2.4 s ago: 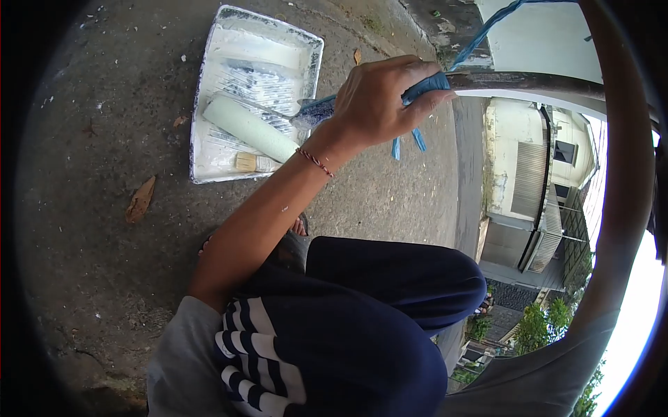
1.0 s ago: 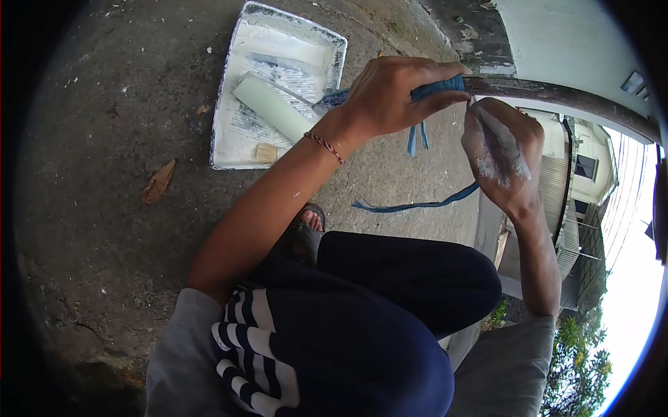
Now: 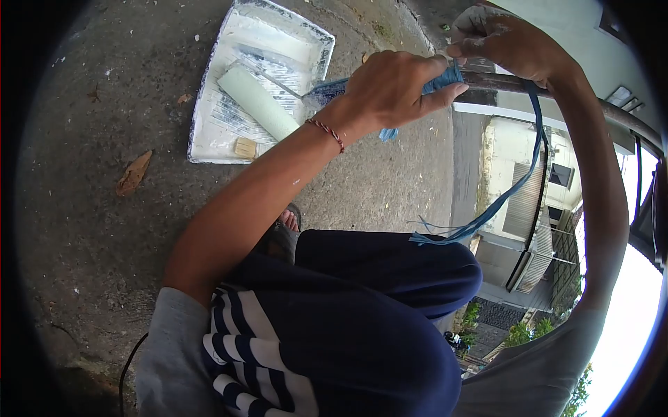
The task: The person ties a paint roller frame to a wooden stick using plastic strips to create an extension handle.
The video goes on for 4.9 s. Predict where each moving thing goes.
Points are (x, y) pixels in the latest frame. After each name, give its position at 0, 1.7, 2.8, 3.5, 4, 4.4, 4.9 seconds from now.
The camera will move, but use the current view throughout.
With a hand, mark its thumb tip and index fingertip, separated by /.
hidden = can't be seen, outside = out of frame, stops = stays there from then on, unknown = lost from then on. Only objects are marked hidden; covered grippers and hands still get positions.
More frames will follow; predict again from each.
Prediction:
wooden stick: (511, 83) hidden (527, 86) (526, 56) (494, 24) (470, 29) (468, 23)
paint roller: (259, 102) hidden (275, 83) (277, 94) (289, 101) (389, 130) (395, 135)
blue plastic strip: (447, 77) hidden (444, 78) (442, 61) (442, 40) (436, 56) (445, 73)

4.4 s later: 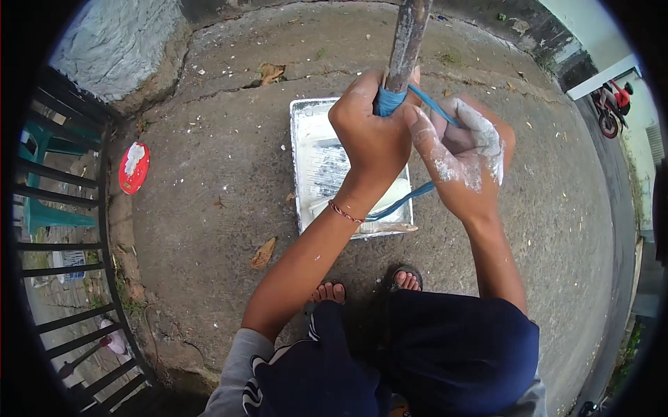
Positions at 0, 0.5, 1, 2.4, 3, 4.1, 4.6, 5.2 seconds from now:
wooden stick: (407, 40) (394, 39) (385, 35) outside (383, 17) (383, 36) (412, 42) (474, 24)
paint roller: (392, 198) (396, 201) (401, 196) (428, 150) (455, 147) (428, 141) hidden hidden
blue plastic strip: (394, 100) (400, 116) (411, 117) (374, 116) (379, 125) (416, 122) (397, 113) (403, 103)
left hand: (417, 78)/(391, 103) (415, 91)/(393, 95) (417, 121)/(407, 109) (420, 115)/(391, 116) (418, 125)/(416, 95) (414, 115)/(404, 77) (409, 116)/(400, 98) (387, 95)/(414, 108)
right hand: (412, 118)/(433, 131) (403, 137)/(431, 143) (437, 145)/(428, 157) (392, 152)/(377, 172) (397, 158)/(388, 171) (427, 168)/(425, 174) (384, 188)/(400, 175) (437, 114)/(455, 102)

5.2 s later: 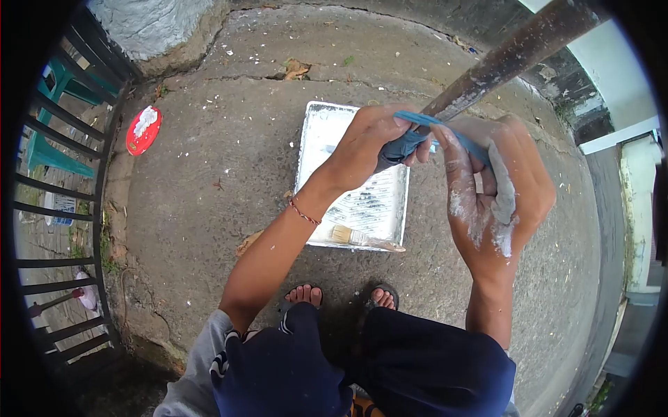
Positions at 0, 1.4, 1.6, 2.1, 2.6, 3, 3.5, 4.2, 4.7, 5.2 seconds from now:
wooden stick: (501, 65) (518, 96) (509, 92) (511, 94) (511, 73) (518, 51) (511, 64) (519, 59) (485, 40) (492, 61)
paint roller: hidden (329, 175) (317, 186) (313, 183) (303, 172) (280, 181) (292, 179) (299, 185) (295, 192) (287, 194)
blue plastic strip: (417, 127) (414, 138) (412, 137) (411, 137) (424, 105) (414, 95) (395, 121) (423, 134) (403, 120) (392, 136)
left hand: (404, 116)/(427, 134) (424, 115)/(413, 166) (426, 106)/(413, 160) (421, 106)/(418, 163) (418, 118)/(424, 147) (409, 107)/(396, 131) (434, 134)/(430, 113) (432, 142)/(422, 109) (424, 127)/(418, 104) (408, 151)/(418, 110)
right hand: (447, 144)/(466, 136) (451, 154)/(467, 147) (443, 157)/(453, 143) (436, 145)/(450, 141) (443, 107)/(449, 93) (444, 107)/(434, 77) (438, 118)/(480, 120) (491, 131)/(508, 153) (433, 157)/(437, 135) (434, 171)/(421, 150)

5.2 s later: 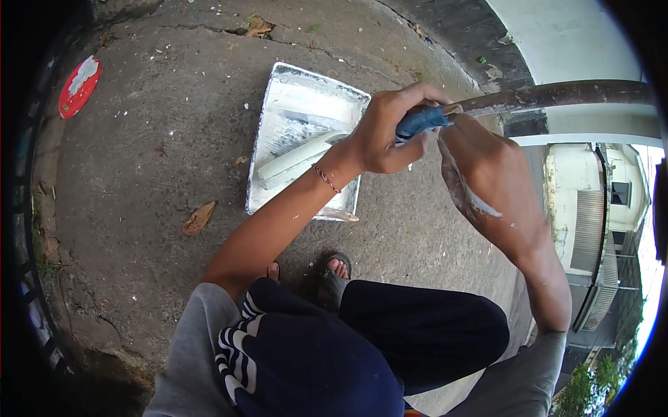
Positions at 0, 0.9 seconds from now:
wooden stick: (527, 98) (580, 90)
left hand: (442, 139)/(445, 104) (433, 103)/(436, 95)
right hand: (456, 158)/(453, 140) (446, 76)/(460, 73)

